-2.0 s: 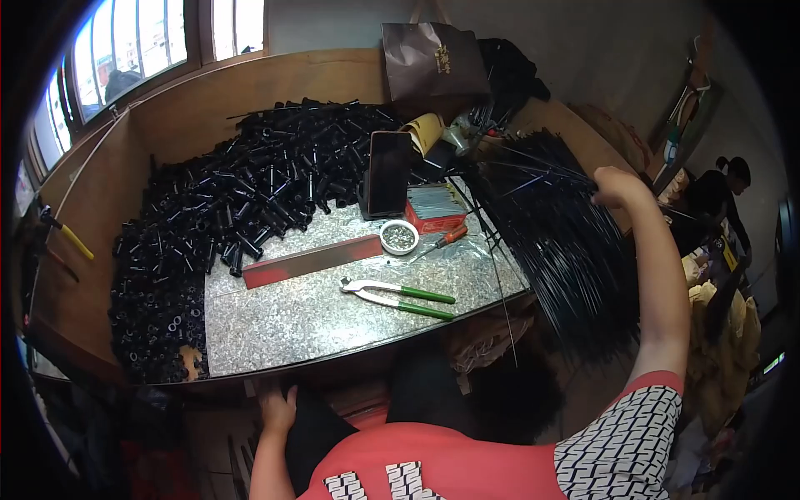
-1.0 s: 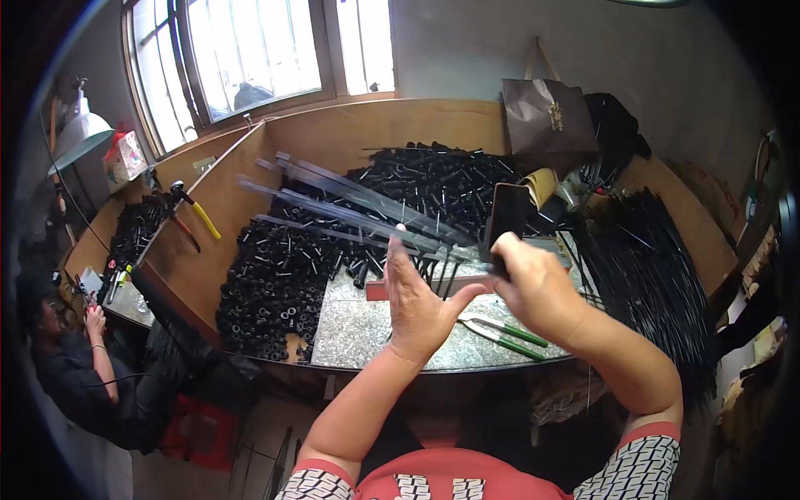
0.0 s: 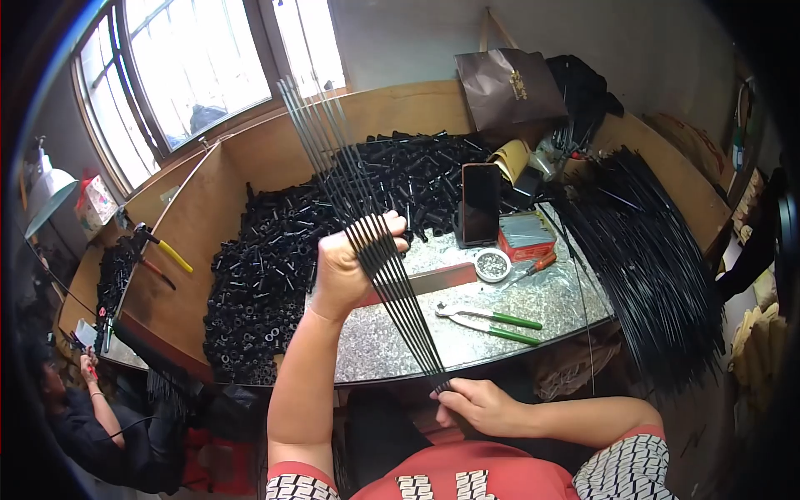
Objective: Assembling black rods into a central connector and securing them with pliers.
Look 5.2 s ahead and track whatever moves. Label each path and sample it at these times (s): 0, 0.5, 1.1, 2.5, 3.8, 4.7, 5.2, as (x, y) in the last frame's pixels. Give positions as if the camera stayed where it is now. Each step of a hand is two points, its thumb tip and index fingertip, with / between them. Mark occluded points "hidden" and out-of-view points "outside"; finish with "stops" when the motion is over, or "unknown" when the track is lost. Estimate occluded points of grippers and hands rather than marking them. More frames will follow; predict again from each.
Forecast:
bundle of thin black rods: (381, 260) (410, 352) (428, 337) (423, 331) (417, 327) (420, 330) (421, 336)
left hand: (401, 247)/(402, 232) (409, 386)/(434, 340) (437, 386)/(442, 342) (441, 383)/(441, 336) (442, 388)/(431, 338) (445, 387)/(439, 341) (438, 381)/(435, 336)
right hand: (443, 398)/(436, 402) (428, 399)/(426, 400) (453, 413)/(453, 410) (438, 250)/(417, 238) (421, 258)/(412, 257) (440, 250)/(426, 242) (475, 302)/(470, 288)

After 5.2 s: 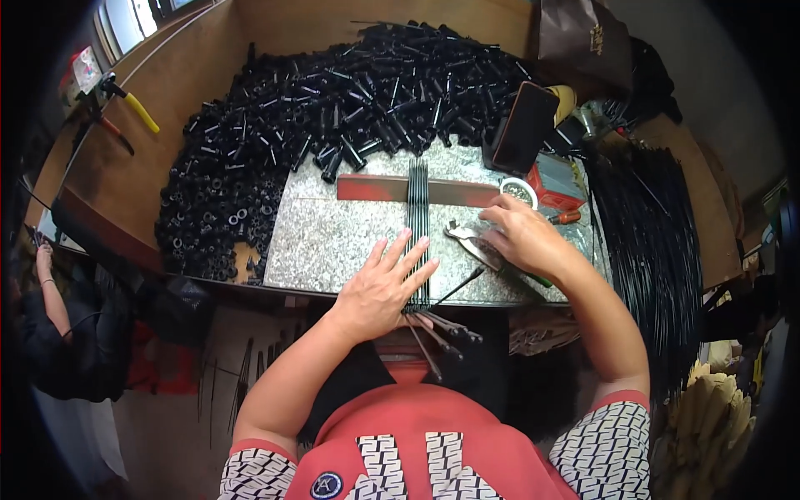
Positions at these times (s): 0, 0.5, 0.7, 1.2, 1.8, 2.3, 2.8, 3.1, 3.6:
bundle of thin black rods: (418, 256) (419, 256) (416, 256) (414, 253) (406, 245) (413, 243) (410, 245) (411, 243) hidden
left hand: (424, 315)/(436, 260) (424, 314)/(437, 258) (414, 306)/(436, 258) (404, 294)/(432, 259) (417, 324)/(417, 259) (416, 313)/(422, 253) stops
right hand: (490, 235)/(488, 217) (454, 314)/(442, 287) (442, 322)/(430, 307) (429, 323)/(435, 311) (484, 277)/(486, 270) (531, 262)/(529, 251) (552, 179)/(549, 173) (550, 181)/(543, 175) (553, 184)/(545, 179)

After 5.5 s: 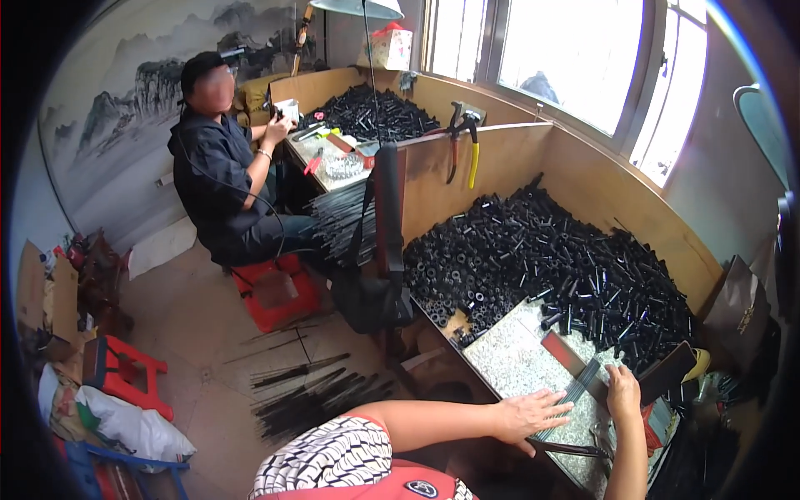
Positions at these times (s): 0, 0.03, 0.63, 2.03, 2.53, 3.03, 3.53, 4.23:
left hand: (530, 456)/(570, 417) (529, 456)/(569, 418) (524, 437)/(562, 415) (523, 450)/(560, 414) unknown
right hand: (614, 379)/(609, 370) (614, 381)/(609, 370) (609, 383)/(607, 378) (609, 380)/(606, 372) (611, 380)/(609, 376) (612, 376)/(610, 369) (608, 377)/(606, 370) (636, 380)/(637, 370)

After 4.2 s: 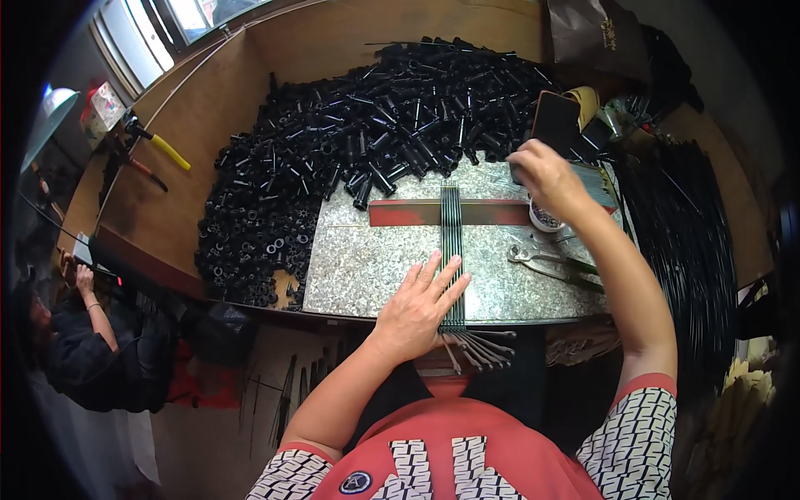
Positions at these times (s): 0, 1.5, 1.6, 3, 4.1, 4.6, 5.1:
left hand: (447, 331)/(467, 274) (465, 333)/(467, 274) (469, 334)/(468, 275) (468, 333)/(465, 276) (451, 332)/(468, 272) stops
right hand: (523, 171)/(515, 161) (526, 183)/(511, 174) (515, 186)/(497, 176) (490, 192)/(478, 184) (485, 192)/(473, 182) (482, 189)/(474, 183) (479, 188)/(471, 182)

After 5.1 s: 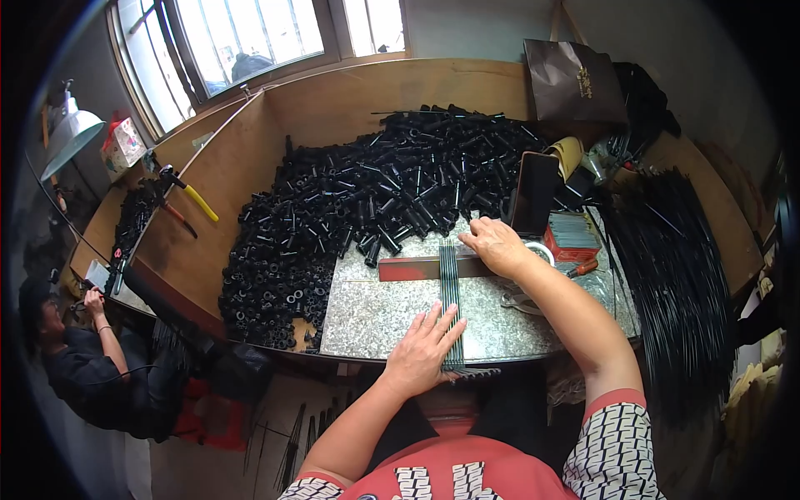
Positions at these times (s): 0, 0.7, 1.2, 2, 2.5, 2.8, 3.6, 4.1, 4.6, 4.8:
left hand: (456, 374)/(465, 318) (467, 374)/(463, 321) (467, 372)/(462, 320) (458, 369)/(464, 318) (452, 371)/(465, 319) (466, 376)/(468, 319) (488, 352)/(497, 334) (485, 355)/(493, 336) stops
right hand: (474, 245)/(466, 240) (472, 244)/(457, 237) (473, 243)/(464, 239) (513, 227)/(496, 218) (580, 234)/(581, 232) (587, 227)/(592, 222) (551, 345)/(524, 330) (541, 346)/(514, 330) stops

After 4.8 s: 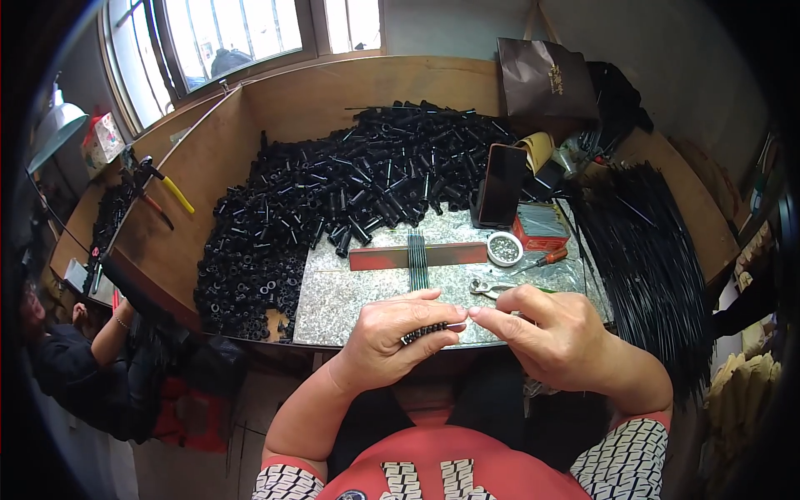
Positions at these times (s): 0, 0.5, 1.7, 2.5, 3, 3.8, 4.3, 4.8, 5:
bundle of thin black rods: (419, 290) (420, 291) (416, 294) (460, 303) (367, 270) (445, 329) (484, 322) (452, 347) (463, 334)
thin silver wire: (464, 320) (464, 326) (432, 347) (464, 92) (450, 379) hidden hidden (475, 353) hidden
left hand: (453, 337)/(462, 315) (459, 345)/(466, 320) (469, 371)/(474, 334) (464, 338)/(458, 296) (395, 272)/(397, 277) (449, 346)/(460, 336) (476, 400)/(477, 392) (432, 315)/(398, 252) (464, 340)/(454, 270)
right hand: (505, 328)/(479, 310) (505, 329)/(482, 313) (479, 356)/(452, 329) (532, 134)/(505, 87) (437, 258)/(425, 228) (518, 280)/(487, 293) (448, 352)/(452, 349) (424, 382)/(428, 378) (426, 392)/(413, 373)

